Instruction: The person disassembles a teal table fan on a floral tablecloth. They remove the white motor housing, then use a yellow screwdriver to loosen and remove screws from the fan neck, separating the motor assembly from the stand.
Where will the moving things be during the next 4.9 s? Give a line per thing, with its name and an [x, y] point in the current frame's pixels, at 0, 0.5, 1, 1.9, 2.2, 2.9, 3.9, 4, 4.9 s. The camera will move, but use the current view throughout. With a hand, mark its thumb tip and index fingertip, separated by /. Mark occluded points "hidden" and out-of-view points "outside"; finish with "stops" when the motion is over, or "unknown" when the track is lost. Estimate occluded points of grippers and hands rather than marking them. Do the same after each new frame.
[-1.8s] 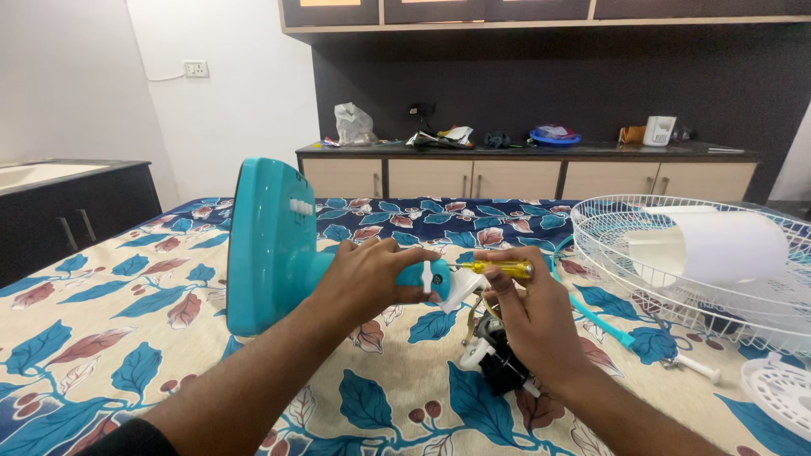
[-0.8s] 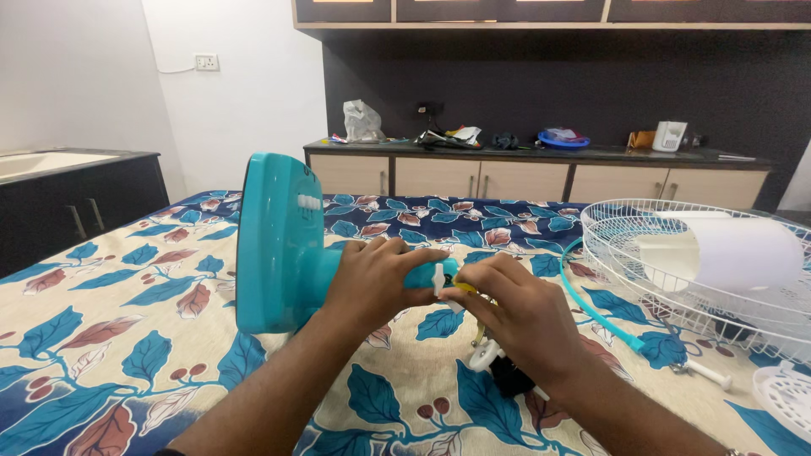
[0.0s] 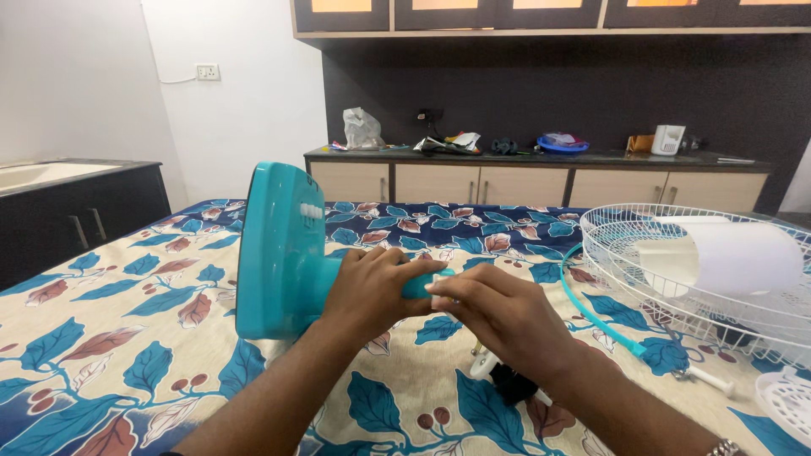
left hand: [441, 310]/[439, 265] [437, 314]/[437, 267] [438, 316]/[434, 271] [435, 325]/[428, 282] [437, 325]/[416, 290] [438, 330]/[432, 280] [436, 333]/[439, 286] stops
right hand: [439, 313]/[433, 289] [466, 297]/[458, 301] [423, 303]/[462, 321] [439, 278]/[445, 301] [426, 280]/[414, 289] [432, 304]/[417, 265] [468, 308]/[448, 280] [475, 305]/[452, 286] [453, 309]/[442, 273]

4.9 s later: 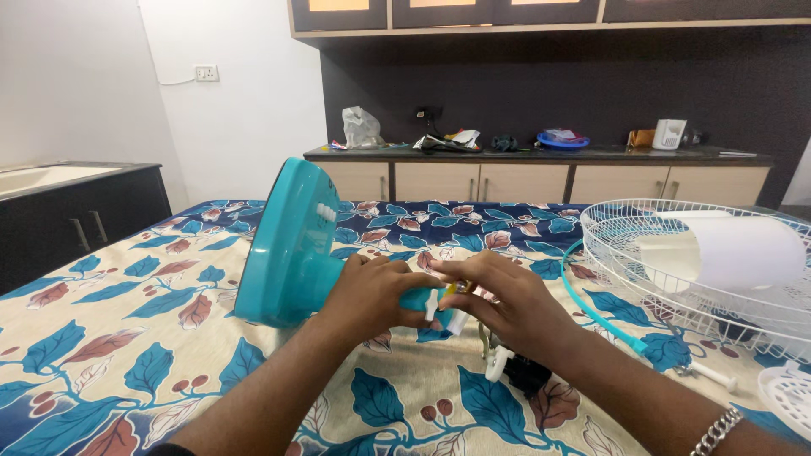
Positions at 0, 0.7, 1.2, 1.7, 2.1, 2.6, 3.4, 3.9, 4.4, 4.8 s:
teal fan stand: [312, 269] [313, 268] [311, 267] [312, 265] [311, 266] [310, 268] [305, 267] [319, 270] [336, 269] [327, 268]
yellow screwdriver: [455, 289] [456, 285] [456, 292] [451, 295] [456, 293] [455, 298] [438, 311] [433, 317] [453, 292] [460, 280]
left hand: [433, 335]/[435, 286] [434, 333]/[436, 288] [432, 335]/[436, 286] [431, 334]/[429, 284] [432, 338]/[435, 290] [430, 338]/[432, 289] [407, 348]/[384, 269] [387, 310]/[390, 327] [405, 280]/[419, 298] [405, 284]/[414, 295]
right hand: [452, 306]/[440, 270] [465, 289]/[448, 267] [462, 302]/[446, 286] [454, 311]/[431, 284] [468, 305]/[438, 275] [461, 306]/[437, 288] [448, 322]/[425, 298] [434, 329]/[419, 306] [454, 301]/[442, 279] [456, 285]/[445, 253]

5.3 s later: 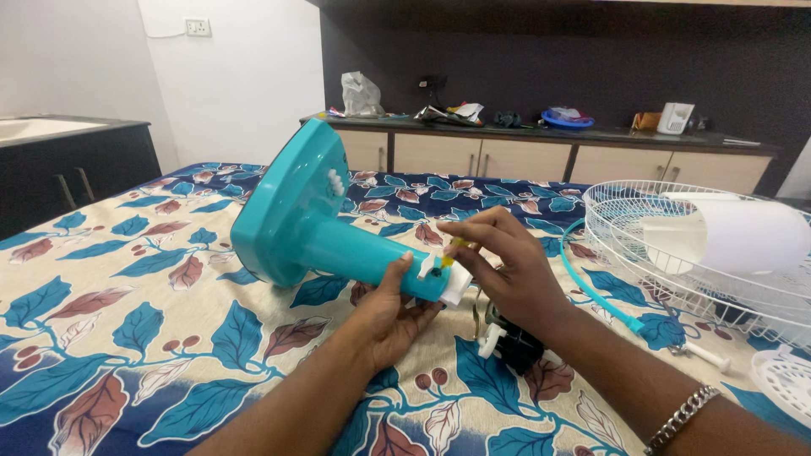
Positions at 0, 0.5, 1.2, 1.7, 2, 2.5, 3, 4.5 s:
yellow screwdriver: [452, 251] [450, 253] [461, 255] [455, 263] [455, 248] [461, 253] [461, 255] [682, 316]
right hand: [454, 259]/[443, 228] [454, 262]/[442, 235] [450, 257]/[445, 229] [443, 282]/[433, 243] [454, 260]/[450, 231] [462, 258]/[448, 225] [468, 255]/[446, 221] [666, 333]/[684, 334]

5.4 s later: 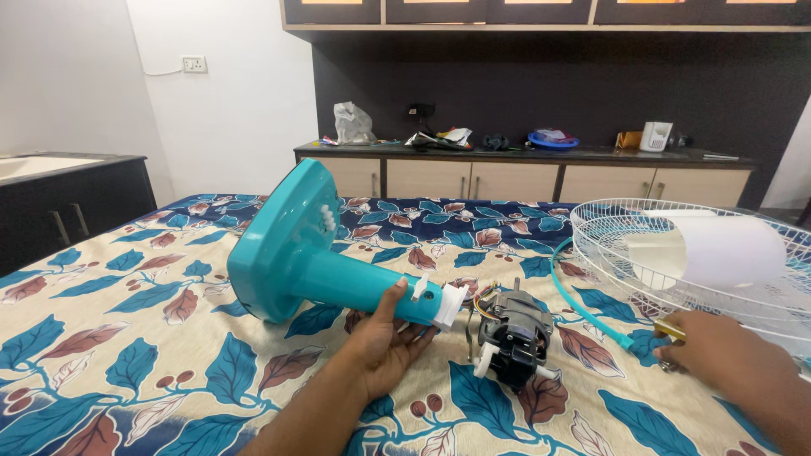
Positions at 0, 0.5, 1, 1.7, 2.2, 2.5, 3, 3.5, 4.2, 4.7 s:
teal fan stand: [313, 267] [313, 267] [313, 267] [312, 264] [308, 258] [304, 260] [299, 258] [300, 263] stops
yellow screwdriver: [670, 331] [666, 340] [667, 340] [497, 290] [473, 275] [458, 289] [451, 277] [448, 275] [554, 242] [712, 380]
long metal bolt: hidden hidden hidden hidden [433, 293] hidden hidden hidden [527, 243] [685, 390]
right hand: [660, 361]/[671, 341] [656, 359]/[669, 339] [654, 365]/[663, 338] [466, 301]/[477, 299] [448, 285]/[451, 272] [437, 309]/[440, 288] [430, 309]/[444, 301] [435, 293]/[447, 287] [527, 255]/[542, 258] [702, 414]/[707, 401]

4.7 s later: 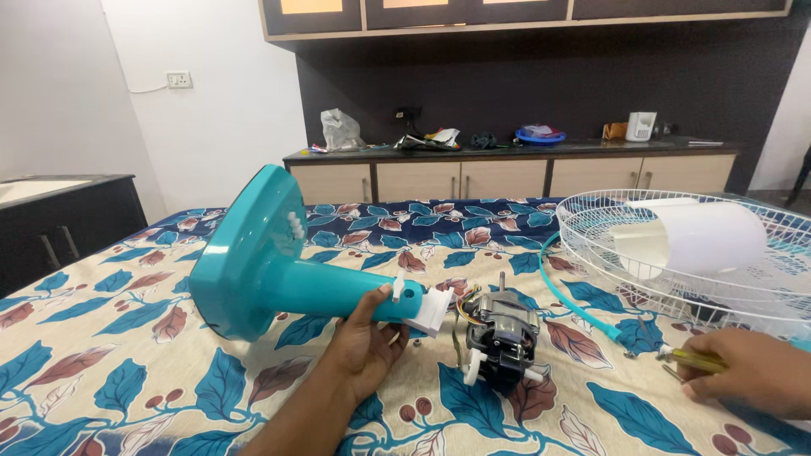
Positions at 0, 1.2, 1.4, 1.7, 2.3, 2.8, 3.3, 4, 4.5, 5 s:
teal fan stand: [279, 279] [250, 286] [251, 292] [259, 291] [264, 295] stops
yellow screwdriver: [697, 361] [433, 300] [430, 294] [440, 273] [439, 263] [435, 270] [431, 291] [477, 296] [525, 316] [646, 319]
fan motor assembly with white bracket: [501, 338] [477, 339] [480, 327] [485, 314] [480, 303] [479, 306] [488, 319] [485, 333] [484, 322] [484, 322]
small metal nut: [417, 342] [417, 342] [417, 342] [417, 342] [414, 341] hidden hidden hidden [485, 328] [556, 345]
left hand: [387, 290]/[385, 291] [349, 278]/[359, 281] [352, 280]/[361, 284] [364, 281]/[364, 284] [419, 350]/[412, 336] [427, 354]/[423, 346] [432, 331]/[431, 324] [433, 340]/[431, 332] [478, 342]/[470, 296] [500, 313]/[505, 266]
right hand: [690, 395]/[694, 382] [460, 355]/[435, 299] [463, 329]/[436, 293] [459, 310]/[445, 277] [457, 301]/[447, 268] [456, 302]/[444, 277] [449, 328]/[437, 297] [456, 317]/[467, 307] [499, 323]/[501, 353] [610, 328]/[624, 331]

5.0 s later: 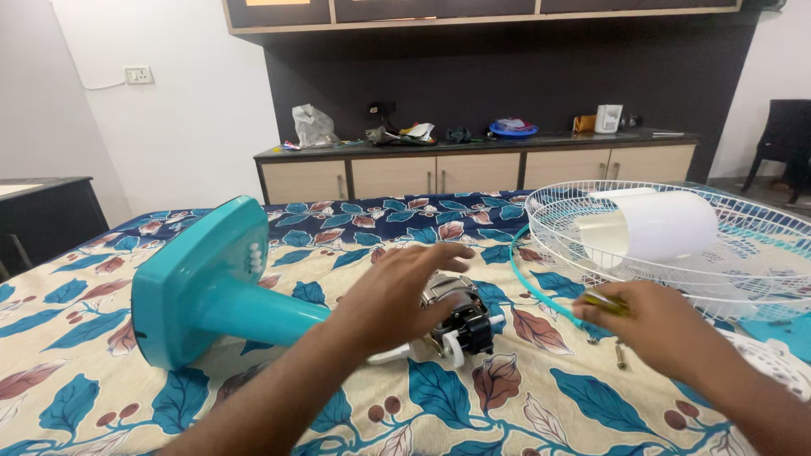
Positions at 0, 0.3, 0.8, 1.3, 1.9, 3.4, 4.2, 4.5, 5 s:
teal fan stand: [226, 301] [226, 301] [213, 292] [213, 291] [204, 294] [214, 280] [213, 288] stops
yellow screwdriver: [606, 303] [652, 331] [623, 295] [486, 262] [393, 321] [367, 309] [361, 293] [374, 299] [377, 291]
small metal nut: [519, 331] [559, 339] [625, 352] [625, 352] [625, 352] [625, 352] hidden hidden hidden
left hand: [464, 302]/[467, 256] [382, 317]/[390, 270] [321, 374]/[343, 306] [334, 357]/[353, 290] [330, 356]/[348, 317] [326, 304]/[352, 274] [317, 368]/[311, 308] stops
right hand: [572, 313]/[587, 316] [639, 346]/[644, 339] [589, 317]/[615, 317] [445, 278]/[470, 256] [364, 337]/[386, 324] [345, 334]/[363, 298] [337, 320]/[381, 320] [379, 328]/[387, 301] [376, 323]/[380, 296]

